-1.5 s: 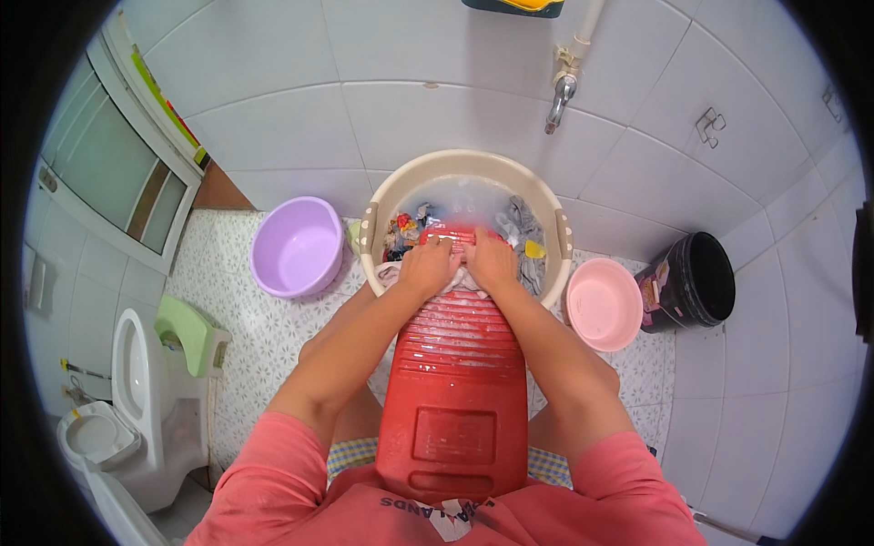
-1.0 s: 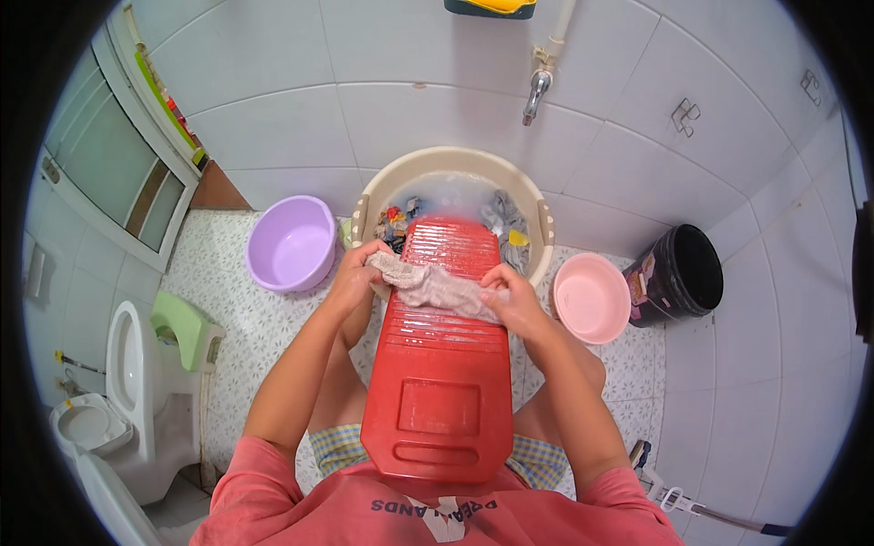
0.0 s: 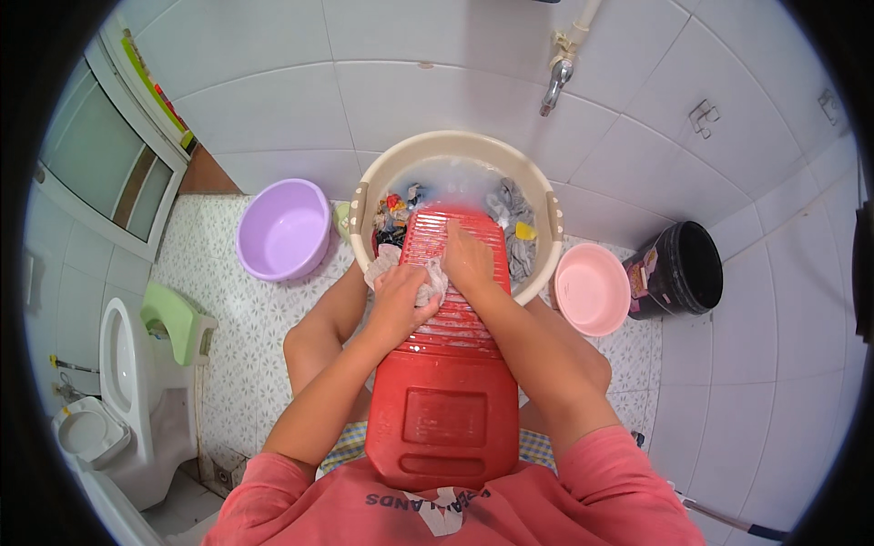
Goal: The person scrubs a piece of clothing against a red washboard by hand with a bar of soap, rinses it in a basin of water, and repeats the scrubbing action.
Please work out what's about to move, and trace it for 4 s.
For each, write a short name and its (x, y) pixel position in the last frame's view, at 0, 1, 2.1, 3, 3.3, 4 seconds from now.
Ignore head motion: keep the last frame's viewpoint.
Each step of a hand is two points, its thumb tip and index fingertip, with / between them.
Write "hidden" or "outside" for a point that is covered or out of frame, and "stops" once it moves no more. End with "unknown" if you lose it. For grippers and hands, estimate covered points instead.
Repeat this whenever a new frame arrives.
pale pink garment: (427, 278) (425, 316) (442, 285) (435, 285) (436, 289) (426, 318)
left hand: (435, 300)/(424, 286) (452, 337)/(446, 326) (447, 283)/(439, 277) (446, 275)/(436, 277) (443, 294)/(433, 296) (440, 332)/(432, 327)
right hand: (452, 247)/(455, 233) (461, 331)/(470, 339) (458, 284)/(465, 291) (452, 279)/(459, 289) (451, 299)/(458, 302) (449, 331)/(457, 333)

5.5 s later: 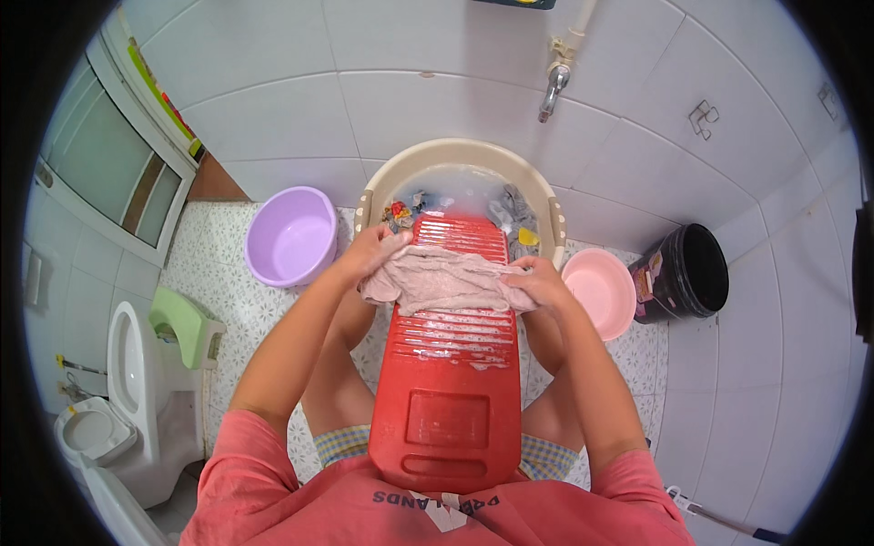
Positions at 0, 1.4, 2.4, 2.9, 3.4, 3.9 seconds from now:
pale pink garment: (445, 281) (452, 270) (440, 273) (455, 267) (453, 318) (459, 290)
left hand: (411, 236)/(405, 242) (429, 243)/(425, 228) (431, 300)/(426, 274) (430, 253)/(425, 236) (444, 324)/(427, 316) (453, 270)/(451, 264)
right hand: (504, 281)/(511, 269) (504, 262)/(496, 264) (465, 267)/(476, 265) (491, 287)/(494, 284) (479, 359)/(481, 323) (492, 312)/(491, 296)

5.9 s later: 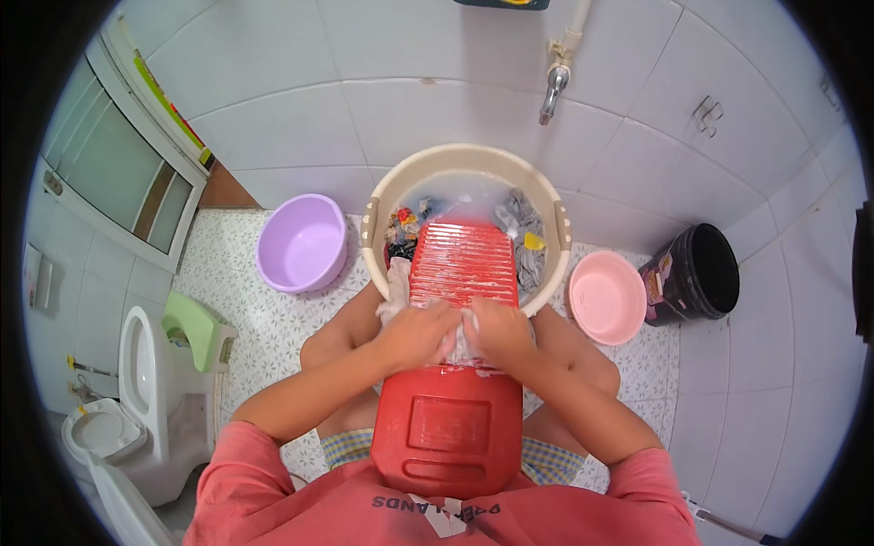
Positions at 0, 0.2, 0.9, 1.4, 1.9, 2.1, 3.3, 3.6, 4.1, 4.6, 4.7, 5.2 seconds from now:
pale pink garment: (453, 332) (455, 304) (459, 291) (460, 288) (463, 278) (453, 320) (448, 327) (459, 280) (459, 274) (463, 289) (461, 271) (464, 278)
left hand: (451, 329)/(451, 318) (455, 293)/(457, 288) (459, 283)/(462, 277) (461, 278)/(460, 271) (464, 279)/(458, 271) (453, 315)/(447, 299) (443, 335)/(445, 319) (464, 271)/(456, 260) (464, 267)/(457, 260) (467, 278)/(461, 270) (466, 262)/(461, 254) (470, 274)/(462, 267)
right hand: (470, 310)/(477, 307) (472, 281)/(480, 277) (479, 270)/(484, 266) (480, 262)/(482, 260) (478, 260)/(481, 255) (472, 319)/(477, 314) (466, 345)/(477, 335) (471, 268)/(482, 261) (476, 262)/(481, 260) (473, 285)/(480, 278) (476, 267)/(484, 262) (477, 268)/(486, 268)

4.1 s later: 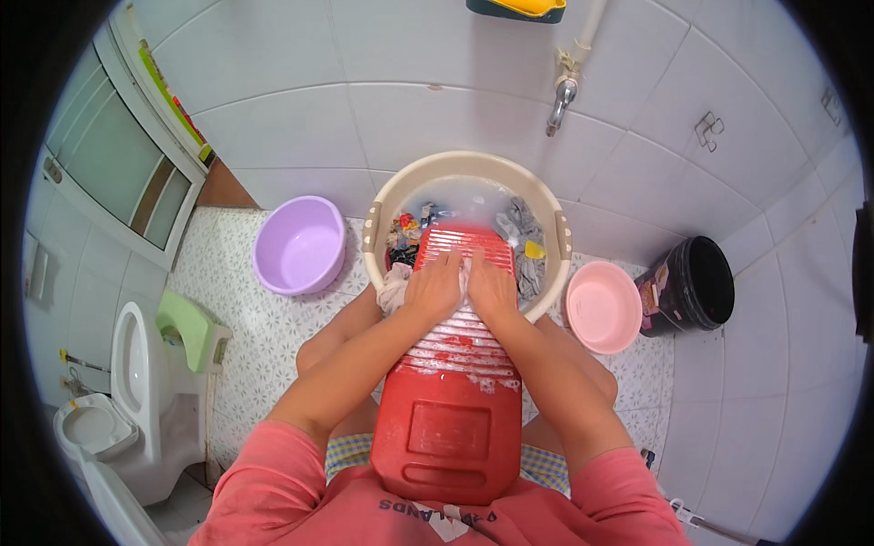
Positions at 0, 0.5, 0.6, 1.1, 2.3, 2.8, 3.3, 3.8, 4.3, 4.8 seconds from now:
pale pink garment: (456, 284) (459, 299) (458, 281) (460, 288) (437, 278) (447, 276) (456, 298) (454, 281) stops
left hand: (461, 277)/(454, 270) (463, 288)/(458, 280) (463, 272)/(457, 264) (466, 284)/(459, 277) (405, 217)/(419, 214) (413, 247)/(420, 232) (422, 309)/(430, 289) (459, 279)/(456, 263) (460, 271)/(453, 271) (457, 280)/(449, 274)
right hand: (473, 272)/(477, 270) (469, 295)/(476, 288) (472, 277)/(479, 272) (474, 278)/(482, 279) (481, 300)/(496, 297) (477, 301)/(492, 298) (505, 295)/(497, 301) (471, 271)/(479, 270) stops

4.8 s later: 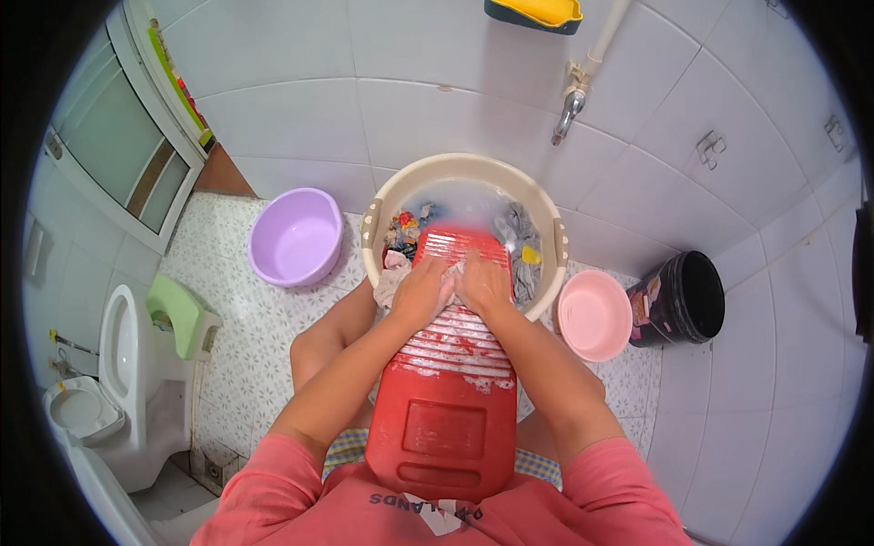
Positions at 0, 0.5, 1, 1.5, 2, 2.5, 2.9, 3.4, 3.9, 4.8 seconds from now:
pale pink garment: (445, 284) (448, 298) (442, 312) (429, 332) (430, 341) (438, 333) (451, 287) (446, 287) (443, 299) (434, 310)
left hand: (449, 281)/(441, 275) (453, 292)/(447, 286) (446, 309)/(443, 305) (443, 341)/(439, 335) (447, 354)/(442, 347) (448, 345)/(442, 346) (455, 284)/(449, 284) (455, 282)/(445, 275) (396, 296)/(405, 283) (435, 336)/(428, 315)
right hand: (456, 273)/(471, 274) (459, 292)/(469, 293) (457, 307)/(465, 310) (455, 338)/(461, 337) (459, 352)/(465, 349) (459, 340)/(469, 338) (463, 283)/(475, 280) (471, 266)/(484, 266) (507, 311)/(505, 301) (462, 319)/(462, 282)

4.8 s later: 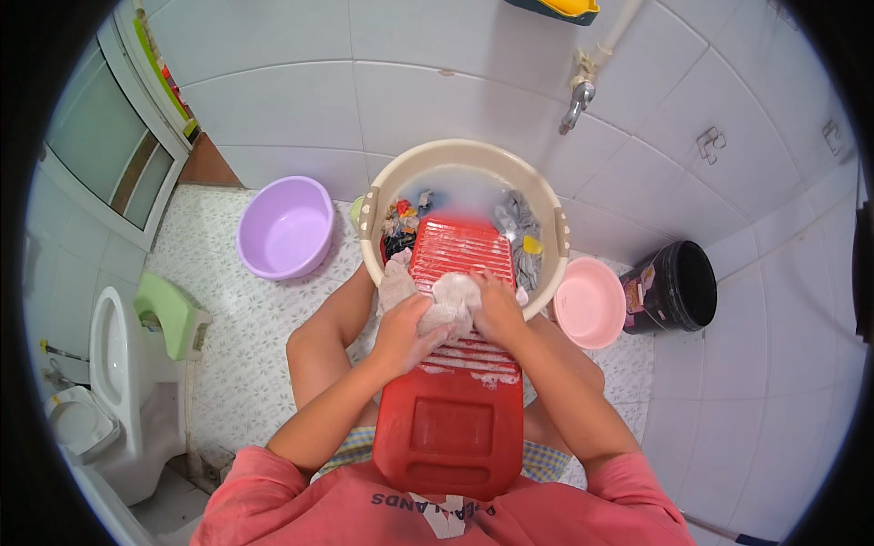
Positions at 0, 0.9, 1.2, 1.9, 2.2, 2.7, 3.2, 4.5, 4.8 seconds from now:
pale pink garment: (445, 300) (446, 280) (433, 249) (466, 277) (441, 317) (436, 314) (449, 287) (457, 275) (444, 327)
left hand: (448, 328)/(441, 307) (437, 311)/(428, 295) (403, 221)/(396, 221) (412, 242)/(406, 253) (456, 311)/(440, 305) (456, 326)/(442, 320) (446, 294)/(433, 267) (467, 268)/(455, 269) (458, 340)/(446, 338)
right hand: (472, 309)/(472, 272) (477, 264)/(479, 242) (497, 290)/(501, 277) (541, 293)/(538, 279) (474, 315)/(482, 313) (467, 328)/(477, 332) (477, 302)/(490, 276) (478, 263)/(490, 263) (470, 342)/(481, 339)

